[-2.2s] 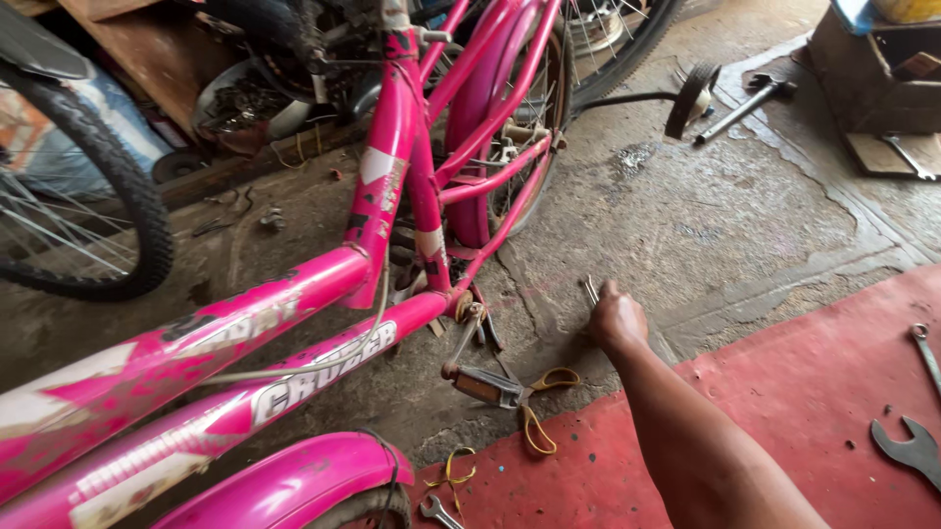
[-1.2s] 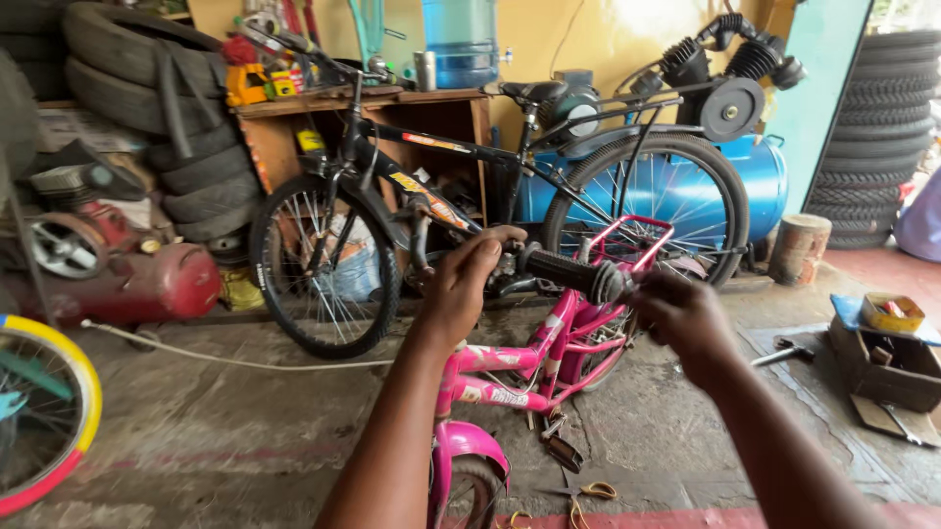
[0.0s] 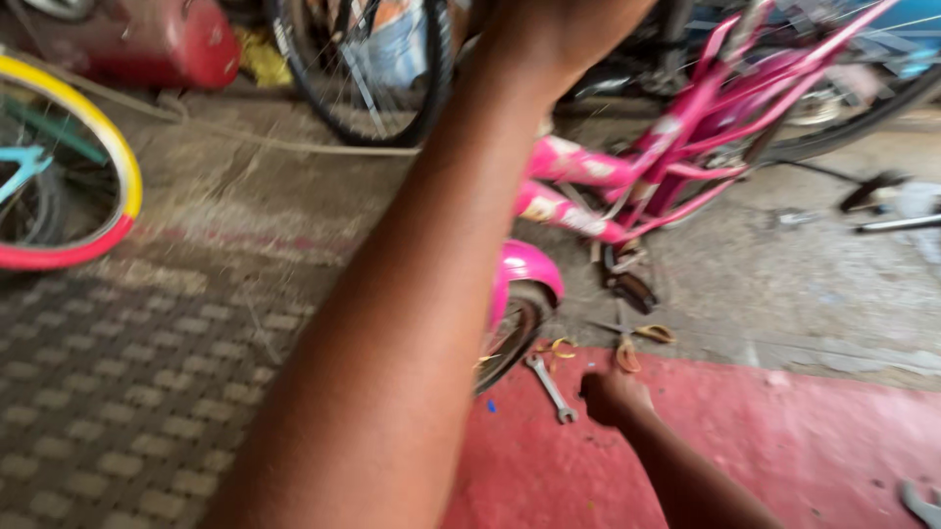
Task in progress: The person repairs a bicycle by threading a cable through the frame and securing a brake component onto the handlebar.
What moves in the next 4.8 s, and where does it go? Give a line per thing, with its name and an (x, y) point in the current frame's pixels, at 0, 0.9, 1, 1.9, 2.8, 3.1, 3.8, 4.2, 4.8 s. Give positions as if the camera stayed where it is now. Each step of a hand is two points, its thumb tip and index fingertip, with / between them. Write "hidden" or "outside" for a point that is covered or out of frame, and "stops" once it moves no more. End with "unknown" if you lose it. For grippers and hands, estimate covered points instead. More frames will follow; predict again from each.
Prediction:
pink child's bicycle: hidden hidden (587, 150) (653, 161) (637, 148) (643, 149) (656, 147) (653, 149) (646, 148)
medium steel spanner: hidden hidden hidden (750, 47) (716, 59) (703, 66) (754, 14) (709, 72) (705, 84)
right hand: (593, 394)/(587, 391) (499, 388)/(503, 381) (504, 384)/(508, 378) (742, 85)/(728, 92) (715, 53)/(702, 62) (734, 19)/(724, 34) (756, 15)/(732, 34) (739, 16)/(717, 22) (738, 19)/(713, 25)

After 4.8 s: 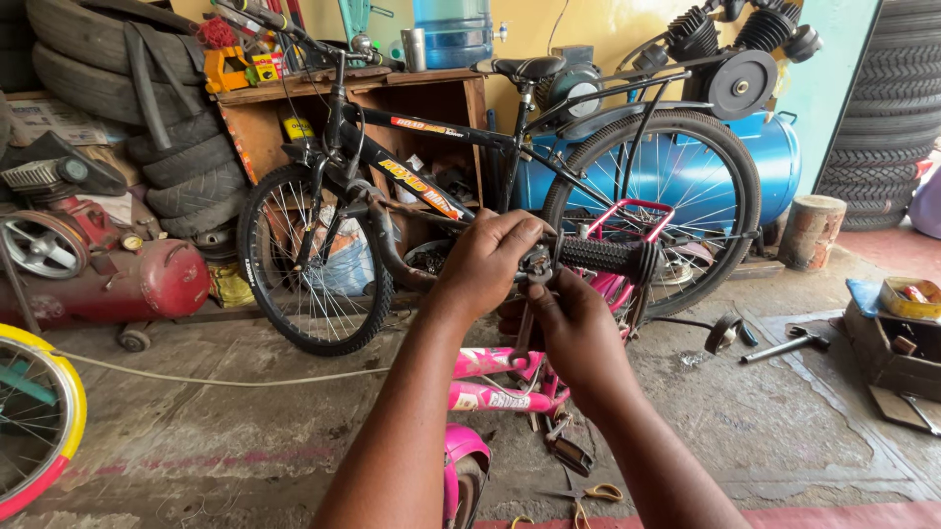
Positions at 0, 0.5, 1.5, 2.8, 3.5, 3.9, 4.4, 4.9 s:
pink child's bicycle: (512, 361) (519, 359) (517, 364) (518, 360) (522, 361) (519, 362) (531, 360) (543, 365)
medium steel spanner: (525, 326) (536, 288) (513, 321) (541, 278) (545, 287) (509, 321) (629, 314) (649, 296)
left hand: (534, 224)/(544, 231) (535, 225)/(545, 235) (533, 223)/(545, 232) (531, 221)/(544, 233) (531, 225)/(545, 233) (528, 223)/(542, 234) (525, 243)/(534, 231) (526, 285)/(516, 257)
right hand: (531, 288)/(520, 289) (540, 288)/(531, 299) (527, 281)/(516, 288) (544, 285)/(551, 295) (544, 293)/(536, 296) (527, 281)/(518, 288) (586, 275)/(601, 305) (608, 279)/(590, 280)

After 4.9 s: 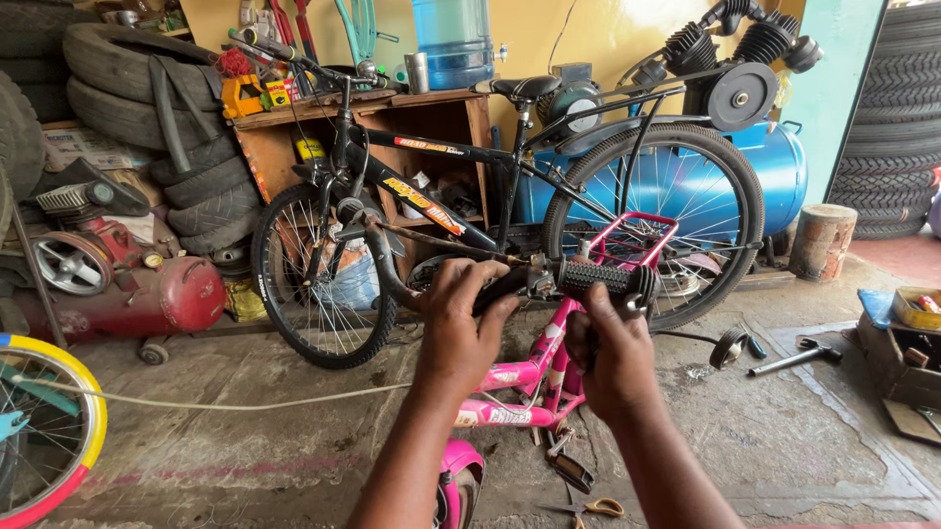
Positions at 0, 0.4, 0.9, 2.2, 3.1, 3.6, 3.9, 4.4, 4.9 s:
pink child's bicycle: (529, 375) (524, 373) (529, 372) (524, 371) (525, 376) (512, 376) (511, 376) (514, 375) (520, 374)
medium steel spanner: (634, 306) (580, 310) (576, 312) (571, 310) stops
brake lever with metal clamp: (526, 279) (484, 278) stops
left hand: (512, 296)/(502, 268) (491, 307)/(478, 296) (500, 292)/(489, 294) (497, 300)/(494, 311) (513, 304)/(504, 309) (477, 285)/(496, 301) (464, 285)/(495, 303) (474, 285)/(497, 292) (473, 282)/(494, 281)
right hand: (593, 289)/(577, 291) (545, 295)/(537, 275) (538, 291)/(530, 295) (531, 288)/(530, 309) (536, 287)/(527, 301) (536, 285)/(529, 302) (533, 286)/(530, 308) (536, 284)/(526, 295) (533, 286)/(522, 290)

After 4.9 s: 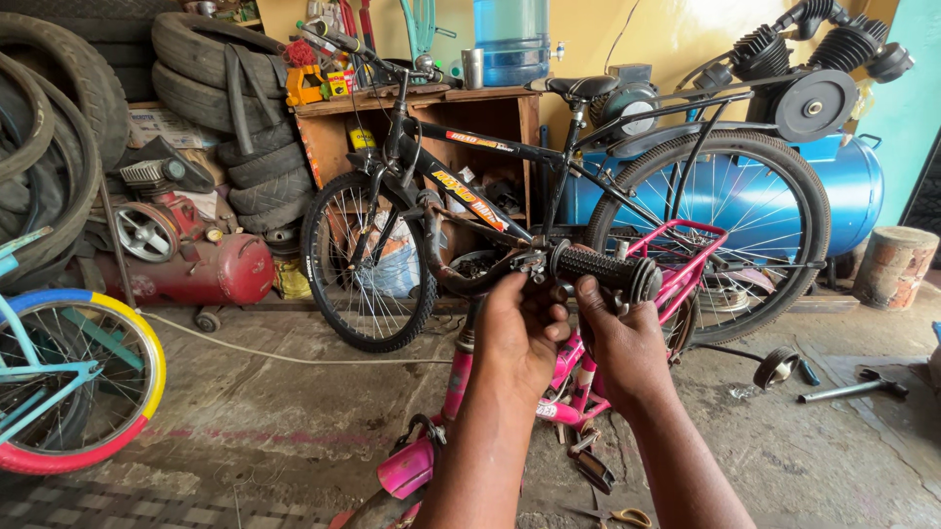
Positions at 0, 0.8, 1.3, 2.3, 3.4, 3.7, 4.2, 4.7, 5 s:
pink child's bicycle: (565, 367) (568, 367) (565, 364) (550, 368) (533, 362) (548, 366) stops
medium steel spanner: (620, 307) (622, 306) (620, 306) hidden (591, 287) (602, 273) (622, 250) (629, 242) (640, 271)
brake lever with metal clamp: (529, 266) (530, 263) (529, 261) (527, 269) (523, 260) (516, 256) (537, 230) (558, 218) (482, 225)
left hand: (522, 273)/(543, 273) (527, 276)/(548, 274) (519, 271)/(542, 275) (527, 277)/(536, 280) (518, 269)/(526, 267) (524, 269)/(527, 270) (525, 248)/(530, 254) (542, 229)/(532, 229) (486, 231)/(490, 230)
right hand: (585, 281)/(573, 284) (583, 280)/(572, 284) (583, 280)/(573, 287) (566, 283)/(556, 290) (539, 271)/(538, 270) (566, 273)/(559, 272) (588, 230)/(566, 227) (591, 233)/(597, 222) (637, 251)/(624, 235)

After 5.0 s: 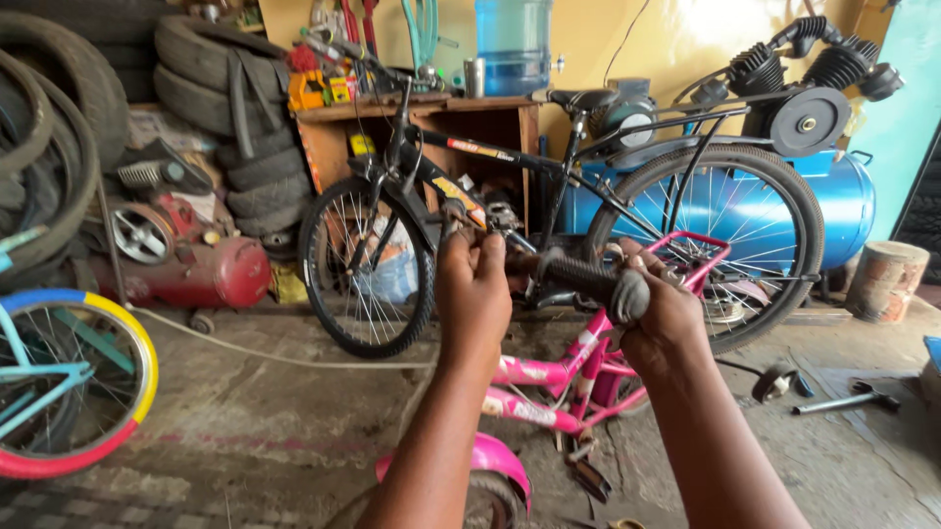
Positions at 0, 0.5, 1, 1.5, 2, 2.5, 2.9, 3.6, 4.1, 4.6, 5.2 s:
medium steel spanner: (642, 280) (660, 323) (608, 318) (511, 362) (486, 394) (442, 396) (493, 368) (478, 379) outside outside outside
brake lever with metal clamp: (493, 231) (497, 233) (481, 320) (425, 399) (392, 400) (322, 446) (361, 429) (344, 448) (272, 484) (257, 494) (506, 465)
left hand: (496, 237)/(500, 236) (490, 250)/(482, 229) (478, 328)/(474, 323) (425, 386)/(434, 381) (384, 400)/(390, 390) (325, 450)/(329, 423) (336, 409)/(344, 414) (311, 424)/(351, 418) (213, 456)/(273, 448) (235, 449)/(272, 455) (493, 435)/(521, 438)
right hand: (642, 260)/(630, 244) (637, 307)/(621, 317) (555, 337)/(553, 340) (451, 413)/(449, 407) (418, 438)/(415, 422) (360, 479)/(353, 465) (398, 412)/(392, 402) (384, 411)/(370, 393) (359, 507)/(367, 515) outside outside

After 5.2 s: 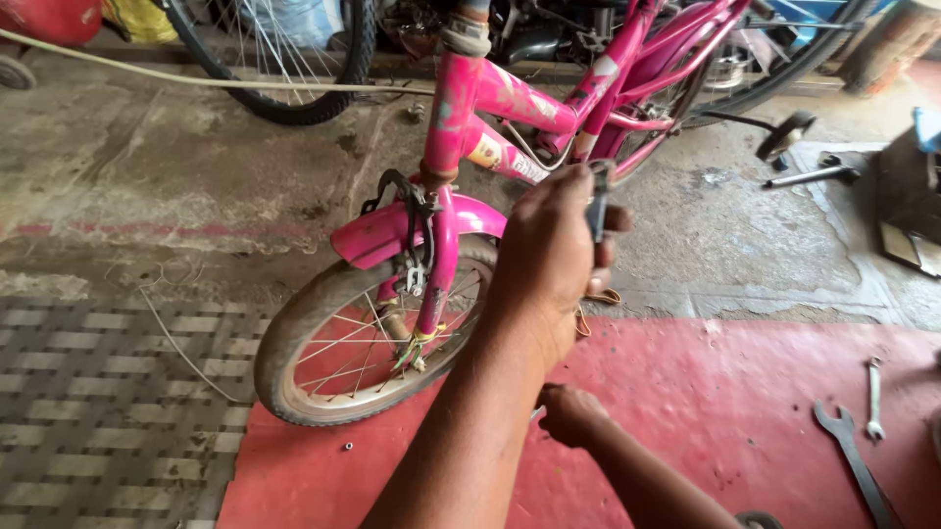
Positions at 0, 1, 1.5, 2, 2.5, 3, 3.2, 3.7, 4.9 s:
small steel spanner: (537, 414) (715, 186) (768, 109) (729, 73) (762, 80) (850, 56) (785, 94) (824, 88) (813, 85)
brake lever with metal clamp: (597, 206) (655, 151) (651, 110) (620, 75) (648, 82) (614, 131) (640, 141) (667, 125) (661, 133)
left hand: (587, 169)/(618, 174) (640, 116)/(668, 123) (636, 59)/(668, 47) (603, 72)/(630, 41) (640, 70)/(665, 61) (594, 114)/(617, 119) (621, 120)/(642, 123) (658, 123)/(670, 123) (650, 139)/(661, 142)
right hand: (545, 426)/(535, 410) (715, 181)/(706, 195) (717, 159)/(703, 187) (678, 135)/(659, 153) (695, 133)/(666, 145) (755, 102)/(749, 104) (690, 125)/(678, 146) (698, 131)/(686, 132) (694, 134)/(677, 143)

